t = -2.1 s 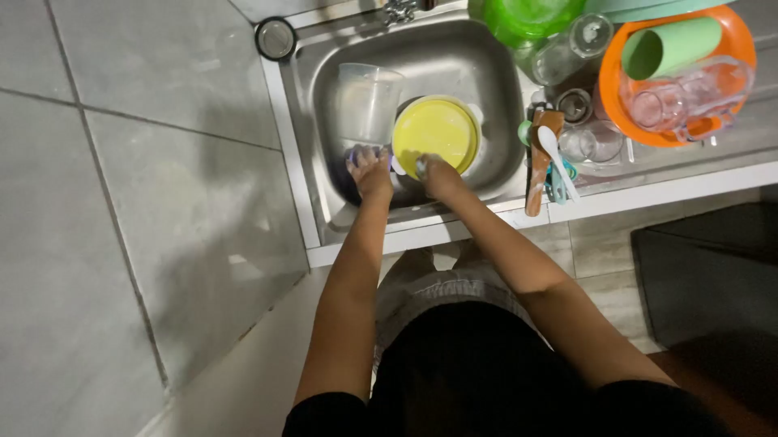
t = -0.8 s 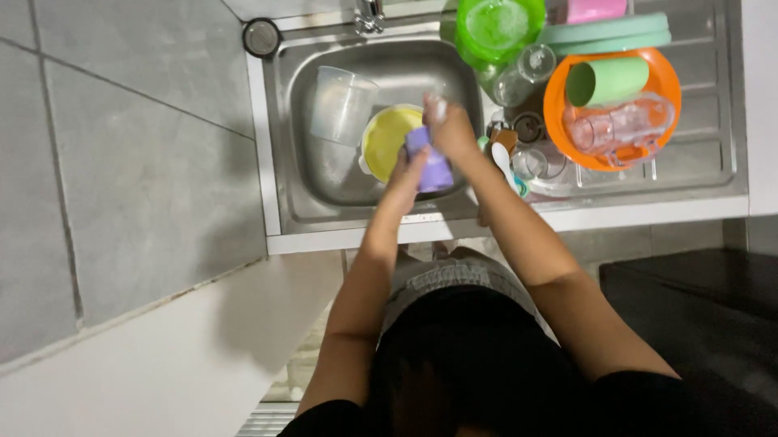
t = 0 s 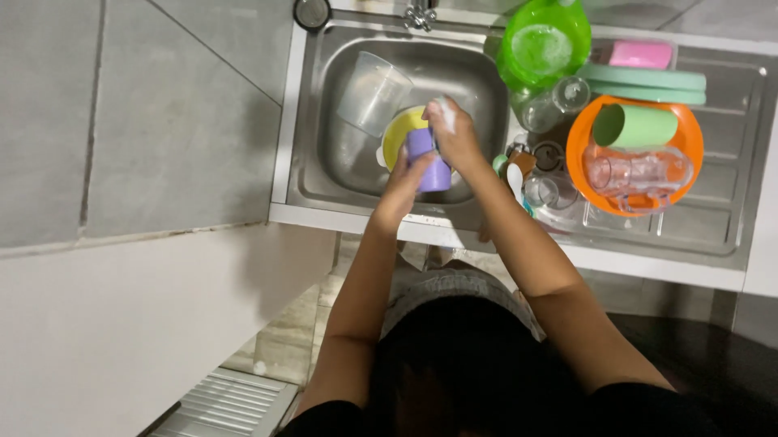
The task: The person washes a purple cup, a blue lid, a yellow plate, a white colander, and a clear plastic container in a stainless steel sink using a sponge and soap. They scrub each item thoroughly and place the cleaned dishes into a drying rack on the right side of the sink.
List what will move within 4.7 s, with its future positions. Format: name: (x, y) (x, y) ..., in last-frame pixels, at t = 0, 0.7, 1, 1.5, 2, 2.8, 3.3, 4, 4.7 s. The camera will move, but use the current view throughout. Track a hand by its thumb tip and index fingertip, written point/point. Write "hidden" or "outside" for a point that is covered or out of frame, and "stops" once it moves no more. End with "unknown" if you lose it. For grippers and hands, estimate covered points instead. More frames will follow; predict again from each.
purple plastic cup: (428, 161) (426, 160) (426, 159) (418, 153) (402, 147) (412, 143) (379, 152) (374, 139) (380, 130)
yellow and green sponge: (434, 131) (430, 132) (428, 129) (430, 120) (417, 123) (433, 106) (404, 159) (398, 156) hidden
left hand: (431, 156)/(412, 133) (432, 154)/(412, 131) (433, 154)/(418, 129) (419, 154)/(411, 129) (409, 144)/(387, 131) (400, 143)/(397, 130) (341, 148)/(347, 137) (338, 121)/(347, 109) (367, 112)/(367, 115)
right hand: (432, 106)/(429, 116) (422, 104)/(420, 113) (416, 100)/(419, 113) (432, 88)/(421, 104) (408, 120)/(423, 108) (412, 105)/(421, 108) (415, 180)/(391, 160) (389, 151)/(385, 142) (385, 153)/(380, 136)

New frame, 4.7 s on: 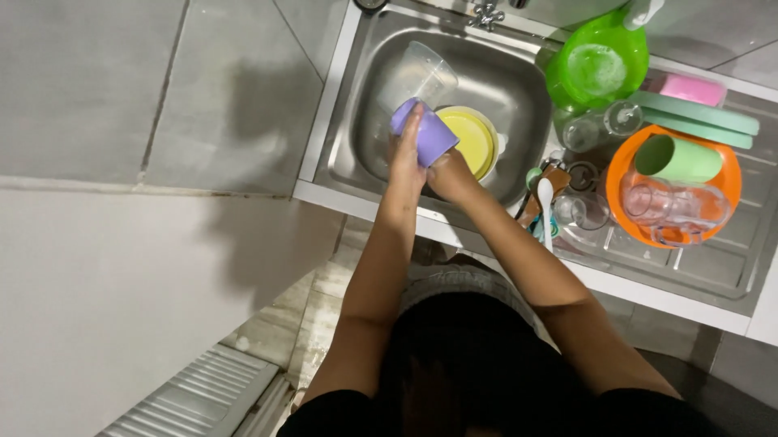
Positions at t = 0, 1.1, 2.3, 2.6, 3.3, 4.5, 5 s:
purple plastic cup: (425, 132) (470, 135) (469, 134) (449, 124) (473, 121) (467, 144) (456, 128)
yellow and green sponge: hidden hidden (486, 169) (523, 132) (474, 165) hidden hidden
left hand: (419, 113)/(414, 114) (452, 113)/(456, 109) (459, 117)/(472, 113) (415, 106)/(442, 114) (455, 107)/(475, 97) (475, 128)/(462, 126) (447, 111)/(458, 103)
right hand: (426, 156)/(423, 139) (456, 161)/(463, 147) (489, 138)/(486, 135) (524, 150)/(542, 124) (471, 164)/(465, 152) (458, 157)/(456, 145) (455, 164)/(448, 150)

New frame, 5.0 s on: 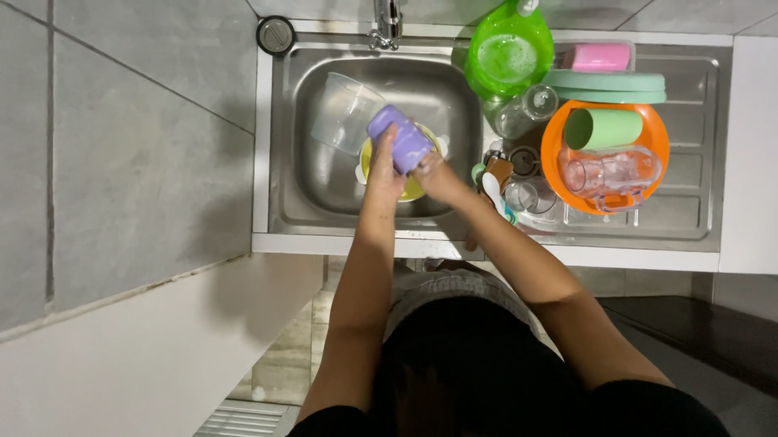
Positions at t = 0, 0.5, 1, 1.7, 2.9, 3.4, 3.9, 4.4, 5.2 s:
purple plastic cup: (400, 138) (374, 132) (390, 142) (405, 140) (409, 148) (421, 135) (434, 140) (600, 127) (543, 136)
yellow and green sponge: hidden (410, 159) (407, 151) hidden hidden hidden (471, 169) (598, 169) (571, 189)
left hand: (385, 127)/(395, 113) (348, 130)/(381, 112) (362, 137)/(383, 129) (384, 122)/(391, 110) (428, 151)/(417, 131) (448, 153)/(416, 111) (452, 134)/(412, 115) (528, 161)/(517, 132) (513, 165)/(505, 137)
right hand: (413, 171)/(401, 159) (418, 165)/(412, 148) (411, 156)/(403, 150) (414, 141)/(403, 135) (421, 151)/(419, 127) (461, 146)/(442, 126) (492, 145)/(475, 129) (588, 159)/(599, 142) (568, 194)/(565, 170)

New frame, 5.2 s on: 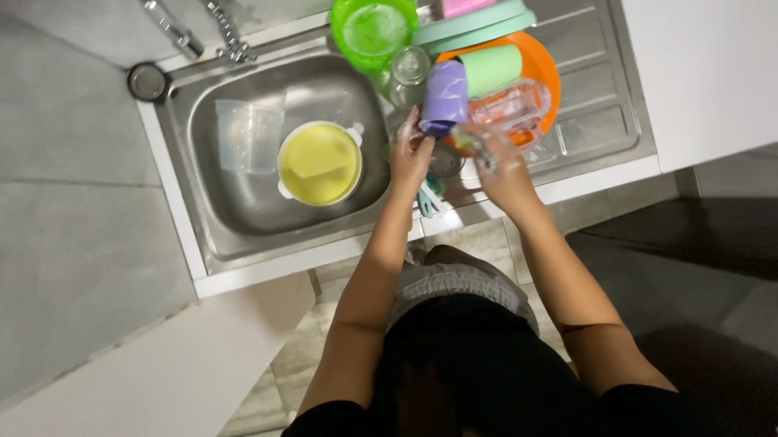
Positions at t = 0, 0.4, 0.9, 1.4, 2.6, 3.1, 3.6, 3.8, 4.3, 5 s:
yellow and green sponge: (474, 147) (394, 148) (328, 188) (351, 141) (336, 174) (381, 32) (389, 22) (366, 16) (315, 137) (271, 164)
round blue lid: hidden hidden hidden (293, 191) (304, 170) (324, 158) (326, 159) (314, 148) (309, 147) (330, 155)
yellow plate: (320, 163) (320, 163) (324, 156) hidden (315, 106) stops
white perforated colander: (321, 164) (321, 164) (324, 157) (304, 166) (318, 139) (313, 182) stops
left hand: (432, 134)/(414, 109) (375, 155)/(363, 136) (296, 212)/(279, 201) (302, 192)/(289, 178) (291, 177)/(288, 181) (302, 177)/(302, 171) (307, 178)/(308, 174) (301, 172)/(298, 162) (301, 174)/(292, 165) (312, 180)/(309, 167)
right hand: (473, 152)/(460, 130) (393, 155)/(388, 135) (329, 201)/(324, 186) (338, 142)/(340, 131) (342, 182)/(337, 167) (371, 44)/(396, 13) (386, 36)/(386, 19) (370, 22)/(366, 2) (324, 156)/(301, 139) (280, 163)/(251, 159)

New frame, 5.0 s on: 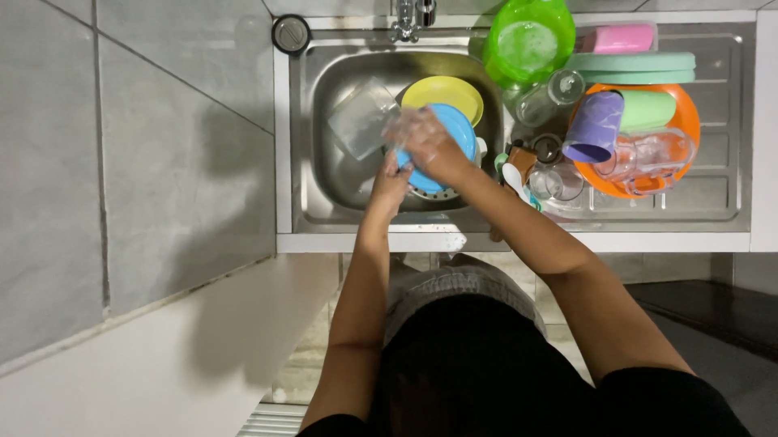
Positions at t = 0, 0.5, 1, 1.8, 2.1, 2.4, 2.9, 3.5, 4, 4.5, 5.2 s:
yellow and green sponge: (402, 140) (437, 94) (424, 127) (453, 102) (469, 93) (435, 144) (447, 148) (508, 96) (482, 94) (483, 96) (456, 117)
round blue lid: (436, 147) (425, 135) (418, 124) (442, 146) (441, 132) (433, 113) (432, 129) (461, 119) (459, 139) (457, 143) (439, 117)
left hand: (412, 166)/(411, 153) (411, 146)/(408, 135) (395, 139)/(394, 126) (422, 151)/(412, 131) (422, 129)/(425, 122) (402, 119)/(402, 108) (403, 116)/(408, 107) (428, 133)/(427, 125) (436, 148)/(436, 137) (440, 150)/(439, 132) (406, 125)/(414, 115)
right hand: (409, 142)/(389, 130) (439, 117)/(424, 93) (422, 150)/(417, 119) (453, 111)/(454, 92) (465, 103)/(466, 85) (437, 159)/(438, 142) (444, 182)/(438, 147) (492, 103)/(509, 76) (465, 100)/(466, 84) (480, 87)/(476, 95) (434, 144)/(432, 117)

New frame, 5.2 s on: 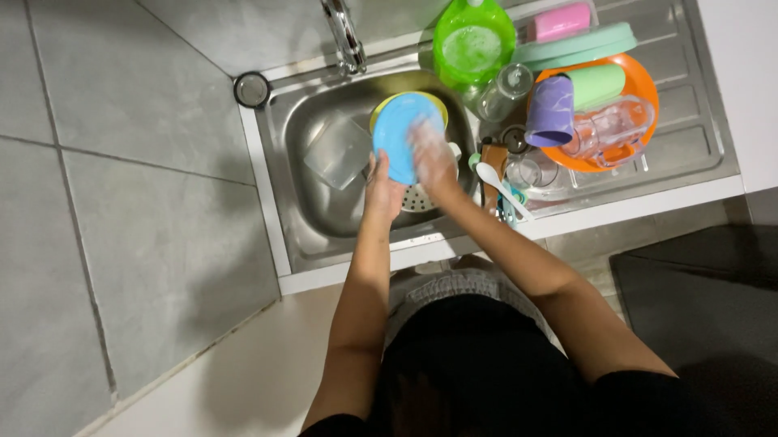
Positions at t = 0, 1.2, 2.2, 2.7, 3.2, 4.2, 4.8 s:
yellow and green sponge: (421, 136) (403, 139) (445, 121) (561, 135) (600, 171) (470, 153) (427, 137)
round blue lid: (407, 138) (425, 168) (406, 143) (507, 107) (621, 117) (600, 110) (600, 110)
left hand: (377, 153)/(385, 141) (413, 175)/(411, 158) (377, 154)/(384, 141) (432, 144)/(439, 137) (540, 164)/(543, 154) (429, 179)/(420, 168) (381, 199)/(377, 187)
right hand: (406, 165)/(398, 141) (395, 149)/(398, 146) (445, 115)/(445, 103) (549, 126)/(554, 117) (632, 143)/(640, 138) (461, 153)/(464, 144) (422, 145)/(424, 139)

